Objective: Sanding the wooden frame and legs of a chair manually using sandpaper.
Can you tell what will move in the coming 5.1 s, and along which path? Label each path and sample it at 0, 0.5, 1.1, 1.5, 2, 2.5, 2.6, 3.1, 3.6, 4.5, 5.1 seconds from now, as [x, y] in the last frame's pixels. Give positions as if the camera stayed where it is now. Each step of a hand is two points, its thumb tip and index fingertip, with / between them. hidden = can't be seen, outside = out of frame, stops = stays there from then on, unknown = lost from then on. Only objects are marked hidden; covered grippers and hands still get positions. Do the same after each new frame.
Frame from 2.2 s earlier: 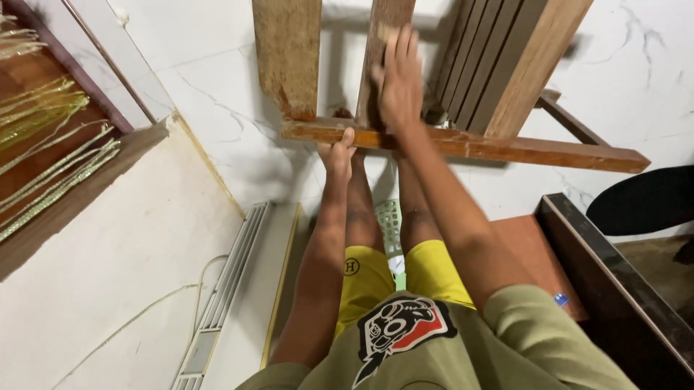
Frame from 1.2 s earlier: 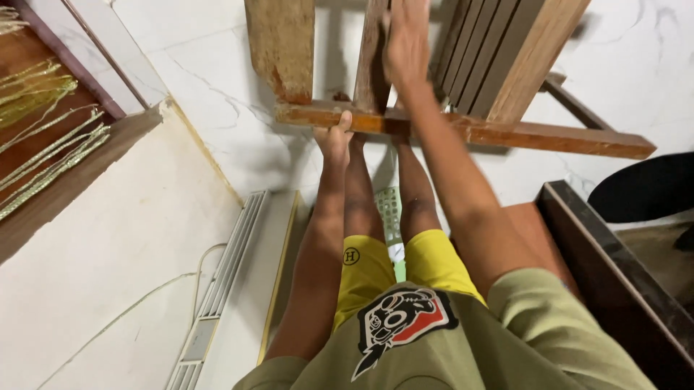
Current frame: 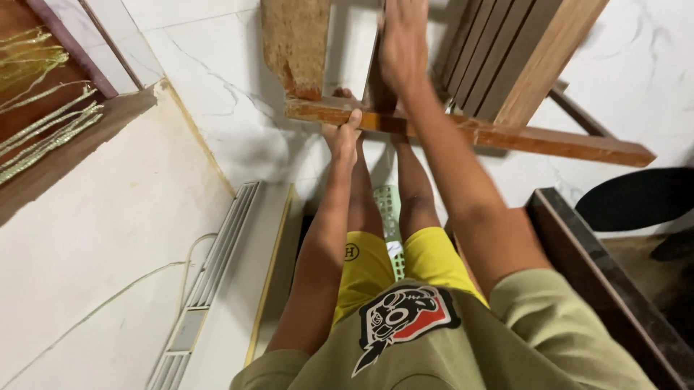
wooden slatted chair: [468, 71] [470, 69] [474, 70] [477, 71] [479, 67] [479, 66] [481, 64] [478, 64] [477, 64] [478, 63] [474, 70]
left hand: [359, 110]/[342, 92] [363, 104]/[332, 94] [370, 101]/[332, 93] [365, 117]/[343, 98] [364, 117]/[352, 93] [362, 116]/[350, 98] [360, 114]/[344, 102] [359, 116]/[342, 105] [358, 115]/[343, 107] [360, 115]/[338, 108] [359, 114]/[342, 103]
right hand: [392, 18]/outside [389, 23]/outside [372, 2]/outside [369, 12]/outside [371, 20]/outside outside outside outside outside [387, 5]/outside unknown

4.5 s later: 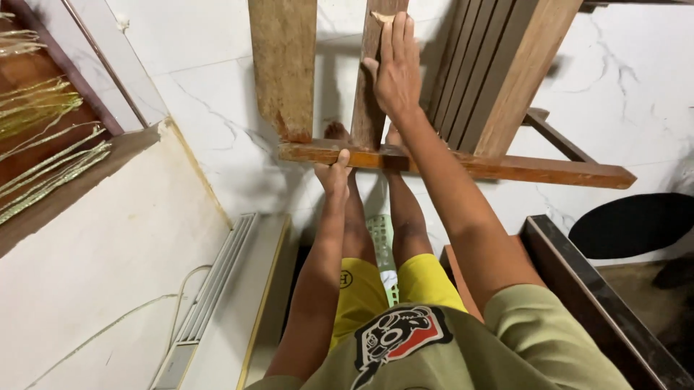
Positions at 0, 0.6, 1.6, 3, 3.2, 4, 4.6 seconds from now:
small piece of sandpaper: [385, 21] hidden hidden hidden [359, 85] [367, 84] [372, 83]

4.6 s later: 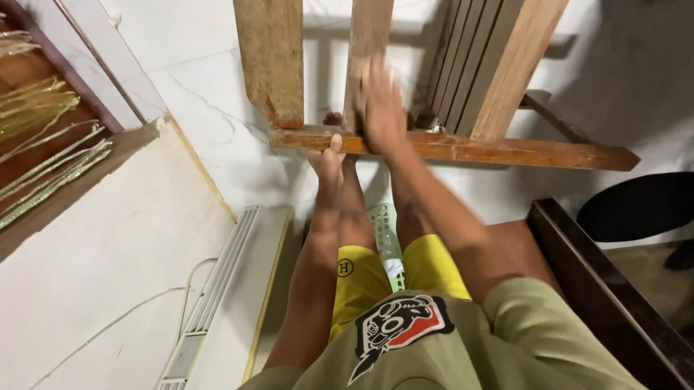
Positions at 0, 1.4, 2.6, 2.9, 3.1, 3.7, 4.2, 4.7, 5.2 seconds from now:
wooden slatted chair: [445, 85] [449, 86] [441, 87] [438, 91] [439, 92] [437, 90] [436, 89] [424, 94] [425, 93]
small piece of sandpaper: [363, 67] hidden [349, 60] [349, 69] [349, 74] [349, 90] [354, 114] [352, 103] [362, 117]
left hand: [338, 137]/[323, 129] [338, 136]/[312, 132] [338, 134]/[320, 131] [340, 136]/[318, 122] [343, 137]/[315, 122] [345, 135]/[310, 125] [343, 134]/[314, 125] [341, 135]/[308, 126] [340, 137]/[302, 126]

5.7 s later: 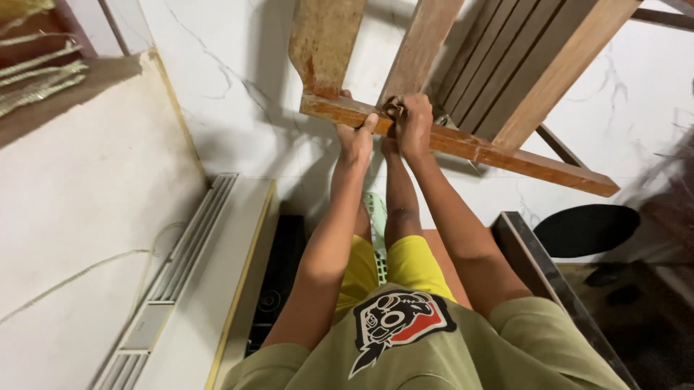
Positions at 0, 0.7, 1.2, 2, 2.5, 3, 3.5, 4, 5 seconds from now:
wooden slatted chair: [473, 89] [473, 84] [474, 93] [478, 92] [477, 89] [483, 89] [480, 92] [489, 88] [493, 84]
small piece of sandpaper: [395, 107] [393, 90] hidden hidden hidden hidden hidden outside [457, 20]
left hand: [372, 117]/[346, 96] [373, 111]/[353, 96] [374, 112]/[351, 104] [374, 110]/[356, 98] [369, 110]/[357, 101] [373, 111]/[356, 94] [373, 105]/[363, 92] [369, 104]/[350, 94] [383, 99]/[348, 89]
right hand: [399, 98]/[394, 113] [392, 94]/[388, 89] unknown

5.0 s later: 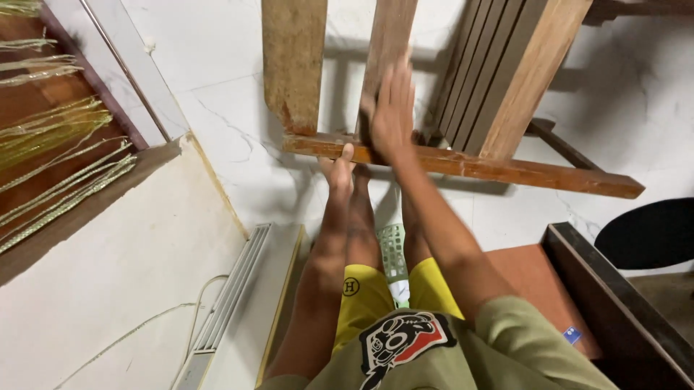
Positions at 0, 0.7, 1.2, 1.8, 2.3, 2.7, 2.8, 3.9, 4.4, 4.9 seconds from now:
small piece of sandpaper: [403, 58] [408, 49] [387, 69] [363, 90] [358, 105] [358, 120] [355, 108] [364, 108] [376, 57] [382, 70]
left hand: [356, 139]/[328, 136] [350, 144]/[332, 134] [351, 146]/[344, 134] [351, 145]/[339, 129] [352, 149]/[338, 138] [354, 138]/[330, 133] [353, 145]/[330, 140] [349, 148]/[336, 141] [349, 147]/[331, 140] [344, 141]/[337, 139]

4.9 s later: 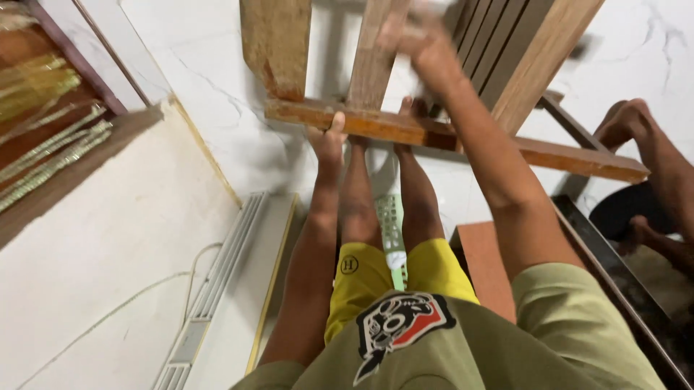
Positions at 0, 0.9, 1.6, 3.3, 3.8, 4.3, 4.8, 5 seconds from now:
small piece of sandpaper: [384, 35] hidden outside hidden hidden [385, 5] [393, 24] [370, 75]
left hand: [339, 115]/[331, 112] [339, 113]/[322, 106] [344, 116]/[317, 114] [344, 123]/[326, 117] [346, 124]/[322, 119] [345, 127]/[328, 120] [343, 126]/[327, 117] [345, 124]/[331, 113]
right hand: [386, 56]/[396, 25] [404, 6]/[400, 20] outside [406, 9]/[405, 8] [389, 65]/[397, 64] [397, 37]/[419, 11] [402, 57]/[397, 25] [371, 112]/[378, 95]

